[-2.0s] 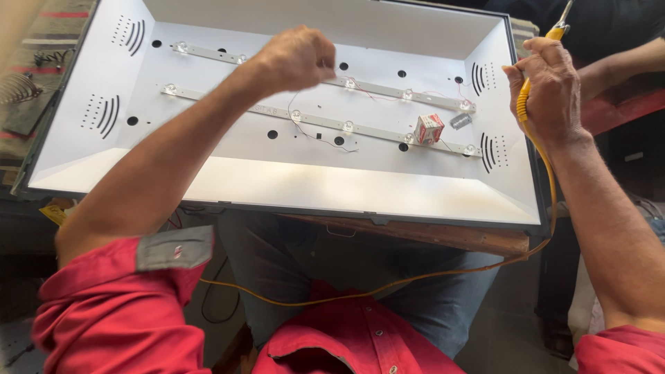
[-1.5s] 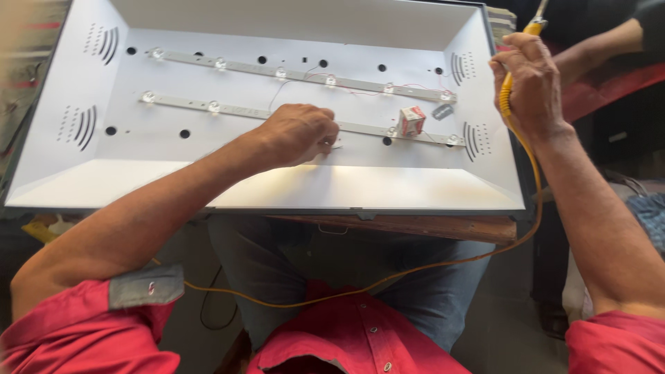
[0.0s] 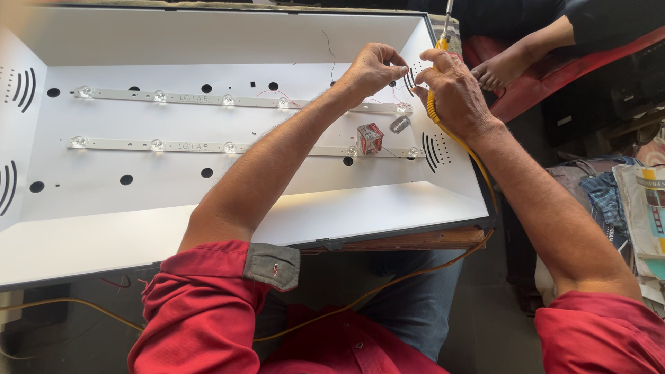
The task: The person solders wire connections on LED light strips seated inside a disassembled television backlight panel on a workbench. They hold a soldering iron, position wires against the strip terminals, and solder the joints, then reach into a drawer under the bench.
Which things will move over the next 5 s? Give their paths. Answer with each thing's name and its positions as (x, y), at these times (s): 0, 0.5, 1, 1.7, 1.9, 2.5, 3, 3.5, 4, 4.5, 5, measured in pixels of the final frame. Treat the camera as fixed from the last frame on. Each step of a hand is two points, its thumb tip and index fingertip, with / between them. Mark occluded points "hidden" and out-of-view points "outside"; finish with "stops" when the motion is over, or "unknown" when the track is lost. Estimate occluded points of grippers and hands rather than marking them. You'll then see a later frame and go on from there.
yellow soldering iron: (442, 50) (460, 89) (432, 112) (429, 109) (429, 109) (429, 109) (457, 41) (449, 47) (447, 47) (455, 60) (465, 85)
thin grey wire: (362, 83) (354, 67) (354, 70) (355, 82) (355, 82) (357, 87) (394, 85) (402, 91) (408, 87) (381, 97) (345, 111)
left hand: (406, 68)/(406, 69) (383, 31)/(384, 36) (377, 20)/(377, 26) (381, 23)/(380, 28) (382, 23)/(382, 29) (381, 24)/(382, 30) (407, 43)/(409, 48) (416, 56)/(418, 61) (417, 60)/(417, 63) (379, 65)/(380, 67) (349, 77)/(350, 81)
right hand: (417, 89)/(422, 80) (441, 110)/(441, 93) (423, 143)/(414, 116) (419, 142)/(410, 113) (419, 142)/(410, 115) (417, 141)/(410, 114) (426, 61)/(430, 47) (425, 60)/(427, 59) (422, 73)/(428, 63) (440, 60)/(443, 67) (445, 89)/(447, 85)

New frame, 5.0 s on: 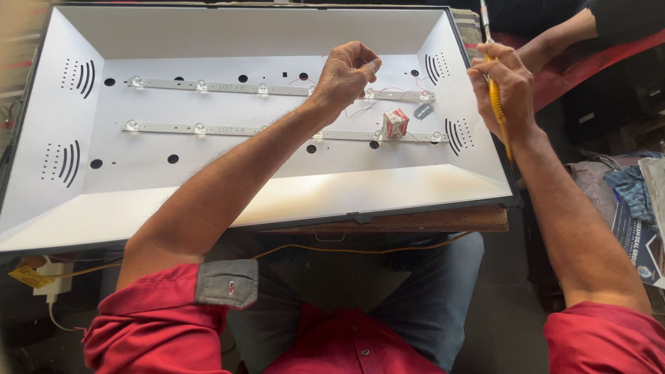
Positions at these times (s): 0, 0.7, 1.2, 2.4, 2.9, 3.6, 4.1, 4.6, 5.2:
yellow soldering iron: (490, 66) (466, 48) (458, 45) (457, 43) (454, 36) (456, 36) (456, 43) (456, 34) (456, 33)
thin grey wire: (373, 96) (419, 82) (399, 99) (393, 102) (393, 100) (390, 101) (389, 103) (390, 100) (392, 97)
left hand: (379, 61)/(380, 66) (428, 61)/(426, 62) (429, 67)/(429, 67) (425, 67)/(427, 66) (427, 68)/(429, 67) (426, 65)/(427, 66) (421, 64)/(422, 64) (422, 67)/(425, 65) (427, 65)/(428, 64)
right hand: (471, 71)/(472, 66) (442, 89)/(446, 72) (439, 78)/(443, 75) (439, 76)/(444, 73) (440, 70)/(443, 66) (442, 70)/(441, 63) (436, 83)/(441, 72) (441, 71)/(441, 66) (437, 69)/(439, 63)

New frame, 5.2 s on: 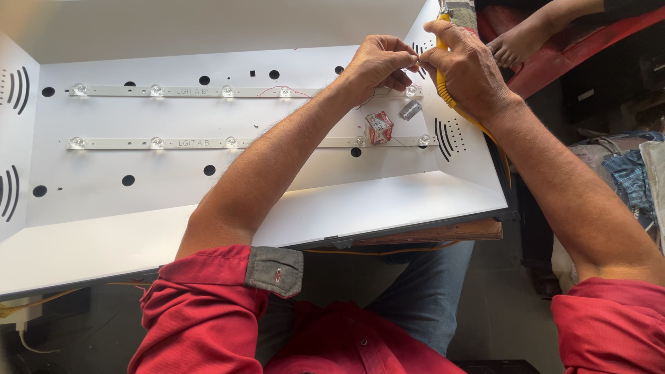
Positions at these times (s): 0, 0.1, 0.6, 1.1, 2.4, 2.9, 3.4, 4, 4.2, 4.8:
yellow soldering iron: (444, 24) (444, 24) (444, 18) (452, 9) (443, 9) stops
thin red wire: (299, 93) (299, 93) (299, 93) (299, 93) (312, 79) stops
left hand: (412, 59)/(413, 57) (413, 57)/(414, 58) (417, 55)/(418, 55) (410, 47)/(412, 51) (410, 46)/(412, 50) stops
right hand: (423, 66)/(425, 58) (423, 65)/(426, 57) (424, 59)/(427, 52) (422, 59)/(425, 42) (419, 53)/(424, 46) (419, 53)/(425, 46) (422, 50)/(427, 47) (422, 53)/(417, 41) (423, 52)/(422, 40) (423, 48)/(426, 44)

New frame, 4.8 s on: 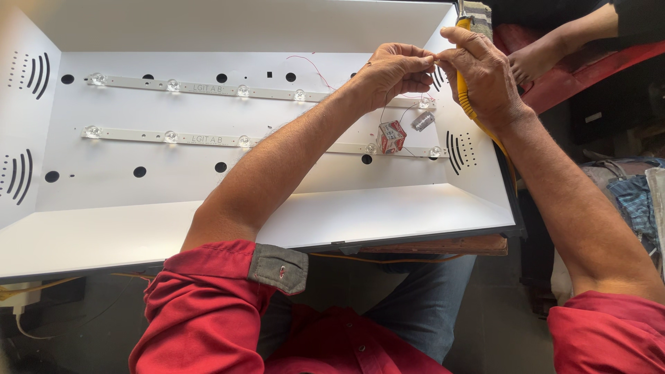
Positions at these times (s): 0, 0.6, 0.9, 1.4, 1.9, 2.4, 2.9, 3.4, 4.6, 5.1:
yellow soldering iron: (462, 29) (470, 31) (467, 32) (460, 32) (466, 33) (465, 26) (461, 25) (480, 24) (480, 32) (457, 40)
right hand: (438, 62)/(441, 58) (442, 67)/(449, 63) (441, 67)/(446, 63) (438, 69)/(441, 62) (445, 64)/(449, 62) (442, 67)/(441, 56) (441, 72)/(442, 63) (449, 54)/(453, 49) (450, 56)/(457, 57) (436, 73)/(434, 65)

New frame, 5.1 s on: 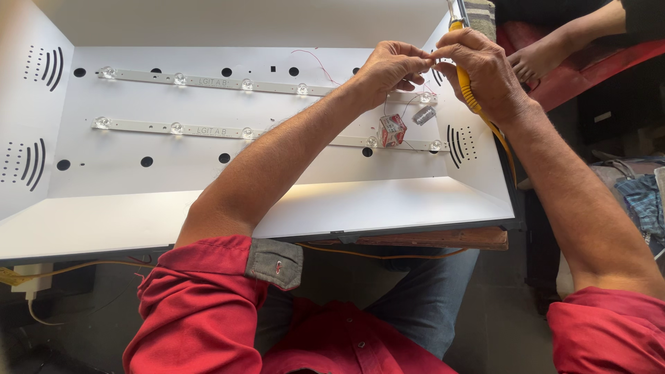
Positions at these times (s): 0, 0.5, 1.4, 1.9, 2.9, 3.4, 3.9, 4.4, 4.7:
yellow soldering iron: (457, 33) (458, 34) (455, 33) (455, 38) (455, 36) (468, 29) (458, 33) (488, 47) (530, 81)
thin grey wire: (386, 105) (387, 104) (387, 104) (386, 105) (388, 104) (387, 104) (389, 104) (375, 108) (372, 107)
left hand: (429, 61)/(429, 62) (430, 64)/(429, 64) (426, 65)/(427, 63) (430, 65)/(428, 66) (429, 65)/(427, 68) (431, 65)/(430, 66) (433, 63)/(429, 65) (424, 76)/(425, 78) (419, 81)/(420, 80)
right hand: (436, 67)/(433, 59) (439, 59)/(445, 61) (435, 71)/(432, 59) (437, 67)/(441, 64) (443, 69)/(438, 61) (443, 61)/(448, 57) (440, 58)/(446, 62) (476, 54)/(479, 48) (514, 88)/(525, 64)

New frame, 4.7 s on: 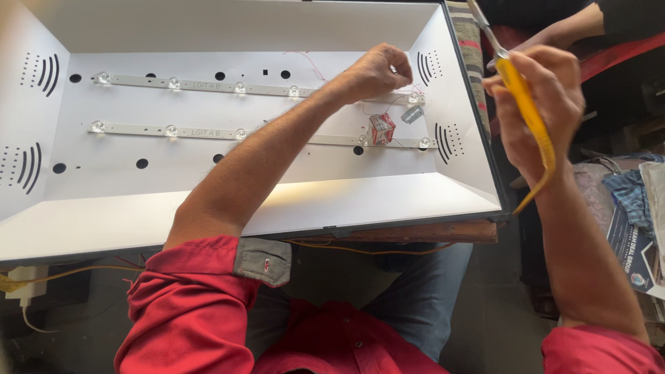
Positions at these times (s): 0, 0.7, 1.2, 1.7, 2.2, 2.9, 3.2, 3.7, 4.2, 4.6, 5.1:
yellow soldering iron: (511, 78) (418, 98) (408, 77) (447, 22) (447, 11) (489, 112) (484, 117) stops
small red and white box: (381, 129) (376, 130) (374, 110) (409, 46) (396, 46) stops
thin grey wire: (364, 108) (355, 101) (353, 102) (363, 94) (369, 110) (385, 115) stops
thin red wire: (323, 78) (310, 65) (314, 67) (313, 70) (320, 81) (336, 95) stops
left hand: (408, 81)/(410, 81) (386, 53)/(387, 54) (385, 51)/(387, 52) (381, 50)/(384, 52) (389, 57)/(392, 58) (408, 66)/(408, 67) stops
right hand: (496, 85)/(506, 62) (381, 142)/(397, 126) (369, 129)/(383, 97) (400, 65)/(417, 53) (417, 28)/outside (484, 107)/(486, 105) (482, 113)/(484, 113) (479, 111)/(480, 110) (478, 110)/(480, 111) (483, 106)/(482, 107) (485, 103)/(483, 106)

